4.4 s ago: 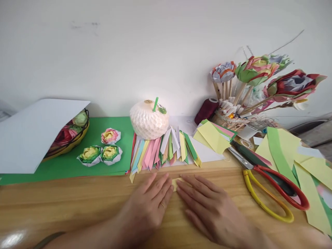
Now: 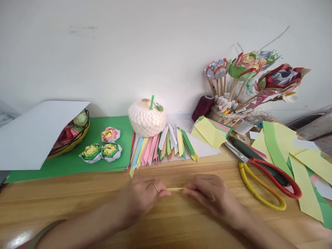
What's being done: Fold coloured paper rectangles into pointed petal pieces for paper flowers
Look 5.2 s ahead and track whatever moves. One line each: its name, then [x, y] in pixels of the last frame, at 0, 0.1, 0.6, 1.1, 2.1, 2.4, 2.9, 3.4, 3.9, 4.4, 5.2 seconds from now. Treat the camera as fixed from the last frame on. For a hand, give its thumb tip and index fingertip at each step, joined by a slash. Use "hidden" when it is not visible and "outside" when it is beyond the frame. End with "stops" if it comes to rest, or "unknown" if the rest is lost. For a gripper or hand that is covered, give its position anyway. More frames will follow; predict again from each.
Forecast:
yellow folded paper petal: [175, 189] [175, 188] [175, 180] [172, 188] [155, 147] [159, 146] [164, 150] [165, 144] stops
yellow paper rectangle: [210, 133] [210, 133] [210, 133] [210, 133] [210, 133] [210, 133] [210, 133] [209, 132] [182, 170] [176, 182] [180, 180]
left hand: [169, 189]/[162, 194] [167, 187]/[162, 193] [159, 181]/[169, 178] [171, 183]/[171, 190] [148, 155]/[153, 151] [154, 156]/[152, 141] [150, 160]/[157, 161] [169, 161]/[171, 159] [176, 205]/[188, 195] [167, 187]/[167, 194] [161, 174]/[164, 181]
right hand: [186, 190]/[187, 194] [188, 188]/[186, 192] [197, 183]/[181, 179] [177, 188]/[175, 190] [203, 161]/[199, 163] [200, 161]/[196, 163] [207, 153]/[204, 155] [211, 141]/[216, 138] [203, 181]/[194, 174] [192, 187]/[190, 192] [196, 181]/[195, 179]

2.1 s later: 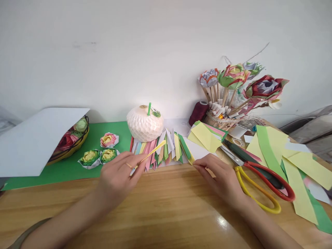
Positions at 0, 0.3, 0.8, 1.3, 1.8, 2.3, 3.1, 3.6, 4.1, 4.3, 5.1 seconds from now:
yellow folded paper petal: [153, 151] [157, 150] [161, 155] [163, 149] stops
yellow paper rectangle: [206, 138] [206, 138] [206, 138] [205, 137] [178, 174] [173, 186] [177, 184] stops
left hand: [145, 160]/[150, 156] [151, 161]/[149, 146] [147, 165]/[153, 165] [165, 165]/[167, 163] [171, 209]/[183, 199] [163, 192]/[164, 199] [158, 179]/[161, 186] [157, 175]/[159, 185] [157, 175]/[159, 185] [157, 177]/[159, 186] [167, 186]/[168, 183]
right hand: [199, 165]/[195, 167] [196, 166]/[192, 168] [203, 157]/[199, 159] [207, 145]/[212, 142] [198, 184]/[190, 178] [188, 191]/[187, 196] [192, 185]/[191, 183] [193, 185]/[191, 181] [193, 181]/[193, 182] [193, 181]/[193, 183] [191, 180]/[190, 184]

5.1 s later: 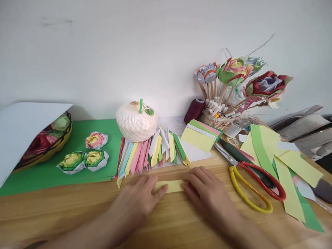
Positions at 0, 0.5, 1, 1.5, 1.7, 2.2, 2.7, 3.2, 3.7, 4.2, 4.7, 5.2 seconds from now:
yellow paper rectangle: [170, 187] [167, 187] [166, 187] [166, 186] [169, 187] [168, 187] [168, 188] [170, 187] [171, 202] [173, 198] [173, 194] [175, 195]
left hand: [159, 189]/[161, 185] [148, 195]/[163, 184] [133, 196]/[152, 190] [138, 199]/[153, 191] [136, 198]/[153, 190] [133, 197]/[152, 191] [126, 194]/[153, 195] [125, 192]/[155, 188] [167, 204]/[177, 191] [166, 207]/[179, 187] [170, 212]/[176, 199] [173, 223]/[178, 192]
right hand: [185, 183]/[184, 186] [166, 243]/[167, 190] [187, 235]/[183, 189] outside/[164, 194] outside/[151, 199] outside/[176, 194] [195, 207]/[188, 187] [191, 192]/[187, 194] [174, 232]/[170, 211] [177, 212]/[166, 200] [178, 218]/[167, 196] [179, 220]/[165, 200]

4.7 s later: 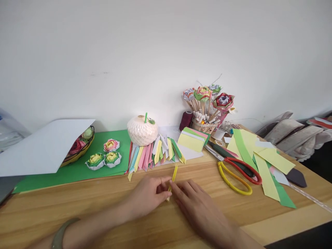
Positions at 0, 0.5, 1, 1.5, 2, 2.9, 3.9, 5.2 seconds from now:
yellow paper rectangle: [173, 182] [174, 183] [174, 181] [176, 183] [171, 179] [170, 178] [169, 179] [172, 189]
left hand: [171, 193]/[175, 187] [173, 202]/[177, 182] [171, 202]/[175, 179] [164, 188]/[171, 171] [158, 184]/[171, 171] [162, 198]/[165, 194] [157, 199]/[165, 191] [158, 175]/[159, 177]
right hand: [178, 201]/[168, 183] [179, 202]/[166, 185] [179, 201]/[168, 184] [181, 195]/[176, 195] [170, 189]/[171, 194] [170, 186]/[169, 191] [171, 187]/[170, 190] [176, 177]/[174, 178]

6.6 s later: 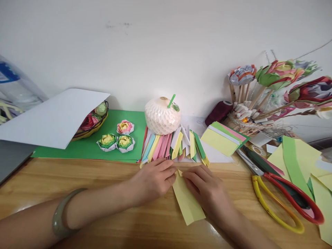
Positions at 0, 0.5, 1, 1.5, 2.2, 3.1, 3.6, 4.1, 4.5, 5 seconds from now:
yellow paper rectangle: [187, 198] [186, 199] [186, 198] [187, 199] [185, 199] [182, 182] [181, 181] [180, 180] [181, 180] [185, 183]
left hand: [175, 176]/[177, 175] [175, 176]/[178, 176] [176, 178]/[174, 179] [176, 180]/[175, 178] [172, 180]/[177, 178] [174, 199]/[163, 206] [173, 205]/[164, 212] [174, 204]/[172, 207] [174, 205]/[172, 208] [171, 192]/[169, 193]
right hand: [187, 177]/[182, 178] [187, 184]/[180, 182] [187, 184]/[181, 182] [187, 180]/[176, 177] [201, 184]/[191, 190] [188, 194]/[185, 199] [188, 192]/[191, 199] [187, 191]/[191, 200] [187, 191]/[190, 199] [194, 200]/[184, 202]

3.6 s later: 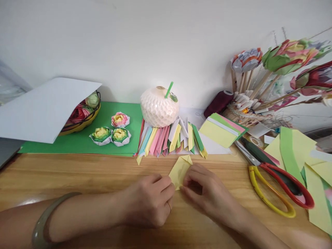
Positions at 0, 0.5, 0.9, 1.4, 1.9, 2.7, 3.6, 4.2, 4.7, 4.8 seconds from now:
yellow paper rectangle: [179, 173] [179, 172] [179, 172] [183, 175] [189, 190] [182, 194] [180, 195] [181, 194] stops
left hand: [171, 196]/[163, 203] [172, 195]/[170, 198] [172, 196]/[170, 199] [169, 184]/[168, 185] [171, 180]/[172, 179] [172, 169]/[168, 173] [172, 174]/[168, 176] [174, 176]/[167, 178] [175, 177]/[173, 176] [174, 177]/[172, 176]
right hand: [186, 183]/[189, 190] [186, 182]/[189, 191] [185, 182]/[188, 190] [193, 191]/[182, 194] [185, 171]/[187, 176] [185, 175]/[178, 175] [181, 180]/[177, 180] [188, 181]/[174, 175] [194, 181]/[177, 174] [194, 181]/[182, 181]

